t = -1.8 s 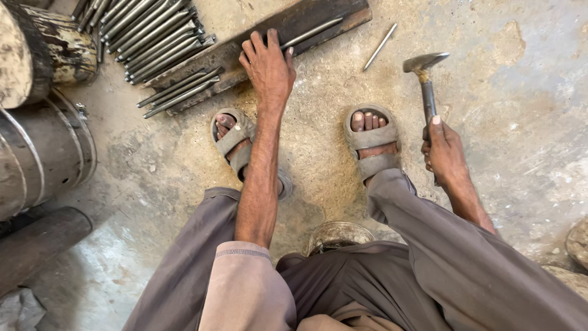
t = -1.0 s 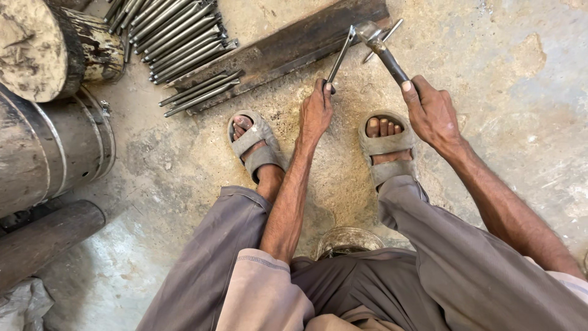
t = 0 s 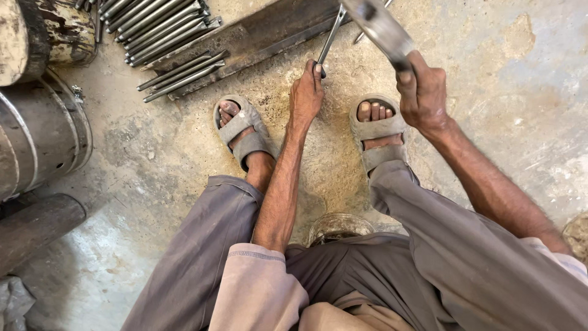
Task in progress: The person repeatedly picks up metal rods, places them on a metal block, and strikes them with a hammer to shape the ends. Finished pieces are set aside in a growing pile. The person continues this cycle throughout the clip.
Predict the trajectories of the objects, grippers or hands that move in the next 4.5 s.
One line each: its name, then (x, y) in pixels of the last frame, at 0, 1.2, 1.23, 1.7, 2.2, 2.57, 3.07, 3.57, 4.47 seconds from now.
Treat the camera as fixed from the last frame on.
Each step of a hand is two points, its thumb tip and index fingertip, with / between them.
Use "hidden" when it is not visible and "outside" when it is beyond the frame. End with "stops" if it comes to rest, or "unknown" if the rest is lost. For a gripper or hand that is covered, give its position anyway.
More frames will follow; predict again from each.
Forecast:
metal hammer: (390, 41) (431, 41) (428, 46) (378, 43) (434, 63) (415, 72) stops
flat-tipped steel rod: (330, 40) (335, 37) (336, 36) (334, 40) (341, 29) (358, 22) hidden hidden hidden
left hand: (320, 70)/(317, 66) (319, 63)/(316, 60) (319, 63)/(316, 61) (320, 63)/(317, 61) (324, 62)/(337, 79) (343, 50)/(354, 72) outside unknown
right hand: (405, 73)/(401, 77) (433, 55)/(424, 62) (436, 50)/(432, 57) (402, 66)/(401, 78) (435, 91)/(435, 101) (414, 105)/(424, 106) (413, 108)/(426, 107) (420, 105)/(429, 110) (412, 108)/(430, 102)

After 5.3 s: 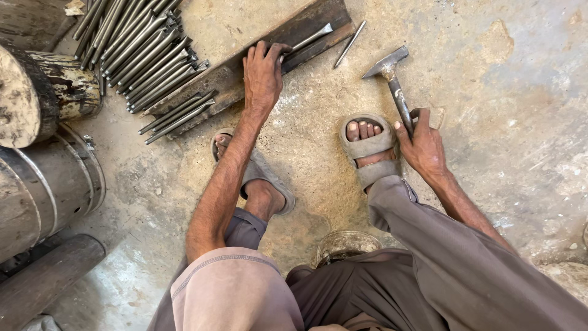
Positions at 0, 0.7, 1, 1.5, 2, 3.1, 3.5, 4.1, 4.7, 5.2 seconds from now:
metal hammer: (396, 92) (395, 92) (394, 91) (396, 90) (393, 90) (396, 90) (395, 90) (399, 87) (399, 76) (379, 39)
flat-tipped steel rod: (294, 48) (278, 62) stops
short steel punch: (349, 44) (349, 44) (357, 46) (353, 89) (307, 24) (317, 27) (318, 27) (323, 26) stops
left hand: (282, 61)/(289, 48) (337, 55)/(341, 30) (341, 62)/(342, 33) (350, 97)/(345, 92) (314, 40)/(310, 24) (319, 32)/(315, 18) (321, 33)/(313, 11) (315, 37)/(321, 6) (312, 39)/(320, 13) (313, 34)/(319, 5)
right hand: (399, 125)/(414, 116) (396, 125)/(413, 116) (397, 125)/(413, 116) (398, 125)/(414, 116) (395, 126)/(412, 116) (397, 126)/(413, 116) (397, 126)/(413, 116) (404, 119)/(410, 116) (409, 100)/(405, 127) (394, 72)/(397, 88)

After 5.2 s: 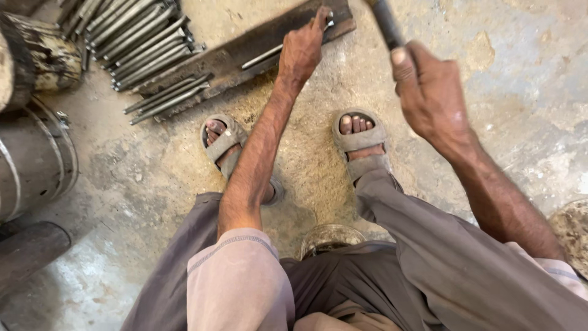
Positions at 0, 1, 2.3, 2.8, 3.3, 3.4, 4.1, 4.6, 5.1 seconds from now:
metal hammer: (388, 26) (380, 38) (411, 54) (396, 59) (385, 62) (381, 62) (358, 56) (365, 57) (416, 82)
short steel punch: (328, 16) (326, 9) hidden (310, 20) (325, 22) (325, 22) (323, 22) (326, 25) (343, 60)
right hand: (401, 58)/(399, 77) (392, 65)/(395, 71) (419, 77)/(404, 103) (407, 88)/(394, 112) (397, 92)/(391, 112) (395, 94)/(388, 113) (379, 89)/(382, 88) (382, 84)/(380, 96) (419, 101)/(410, 124)

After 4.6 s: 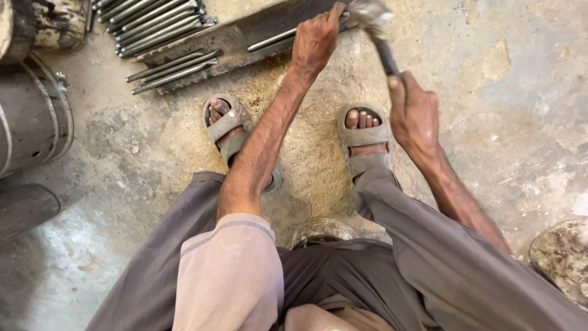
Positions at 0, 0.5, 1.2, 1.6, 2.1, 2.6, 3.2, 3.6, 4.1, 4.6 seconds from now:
metal hammer: (383, 51) (430, 83) (401, 70) (399, 67) (359, 52) (367, 52) (377, 44) (374, 50) (399, 35) (370, 54)
flat-tipped steel rod: (291, 32) (291, 32) (320, 24) (337, 37) (321, 47) (315, 49) (324, 45) stops
short steel punch: (345, 14) (357, 52) (341, 38) stops
left hand: (341, 13)/outside (338, 36)/(329, 22) (307, 50)/(295, 24) (309, 53)/(305, 49) (311, 65)/(311, 83) (309, 61)/(309, 80) (310, 63)/(310, 82) (315, 66)/(311, 68) (312, 62)/(311, 80) (313, 62)/(311, 80)
right hand: (397, 81)/(393, 93) (431, 103)/(418, 126) (408, 95)/(397, 116) (407, 91)/(400, 112) (372, 71)/(374, 84) (377, 75)/(382, 80) (387, 70)/(384, 84) (384, 74)/(385, 89) (405, 68)/(389, 72) (376, 75)/(381, 84)

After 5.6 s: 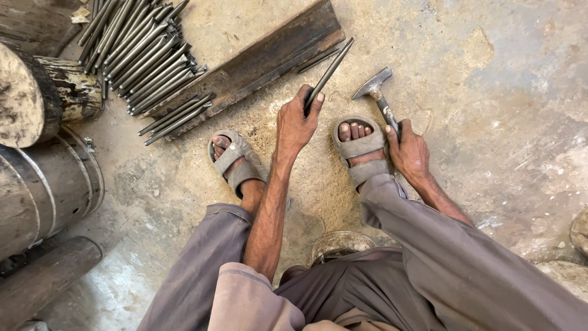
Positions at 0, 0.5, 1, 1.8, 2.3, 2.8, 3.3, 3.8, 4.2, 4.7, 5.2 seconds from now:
flat-tipped steel rod: (327, 74) (347, 54) hidden hidden hidden hidden hidden hidden hidden hidden hidden
flat-tipped steel rod: hidden hidden hidden hidden hidden hidden (223, 44) (270, 67) (277, 60) (277, 61) (272, 65)
left hand: (321, 96)/(314, 102) (335, 59)/(336, 61) unknown
right hand: (388, 128)/(401, 130) (390, 130)/(404, 125) (392, 130)/(405, 121) (385, 133)/(398, 128) (391, 133)/(405, 128) (393, 135)/(407, 129) (395, 138)/(408, 132) (390, 140)/(401, 132) (390, 134)/(401, 126) stops

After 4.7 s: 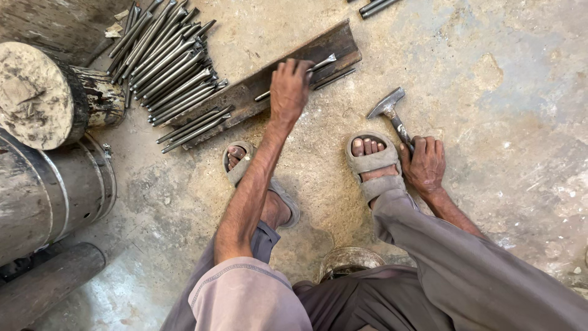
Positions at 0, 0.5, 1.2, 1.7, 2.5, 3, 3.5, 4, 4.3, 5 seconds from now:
metal hammer: (398, 125) (398, 125) (396, 122) (395, 124) (395, 123) (395, 123) (395, 124) (414, 122) (415, 124) (420, 123)
short steel punch: (334, 79) (334, 79) (366, 121) (316, 50) (320, 48) (317, 49) stops
left hand: (319, 79)/(318, 70) (330, 94)/(334, 78) (361, 117)/(363, 108) (319, 60)/(311, 46) (324, 55)/(310, 37) (323, 55)/(307, 38) (323, 51)/(309, 33) (324, 51)/(309, 30) (320, 51)/(305, 30) (321, 49)/(305, 26)
right hand: (402, 147)/(414, 139) (403, 146)/(415, 139) (402, 145)/(413, 140) (400, 145)/(412, 139) (399, 145)/(413, 138) (398, 145)/(412, 139) (399, 146)/(412, 139) (415, 139)/(425, 140) (411, 142)/(418, 143) (421, 143)/(418, 141)

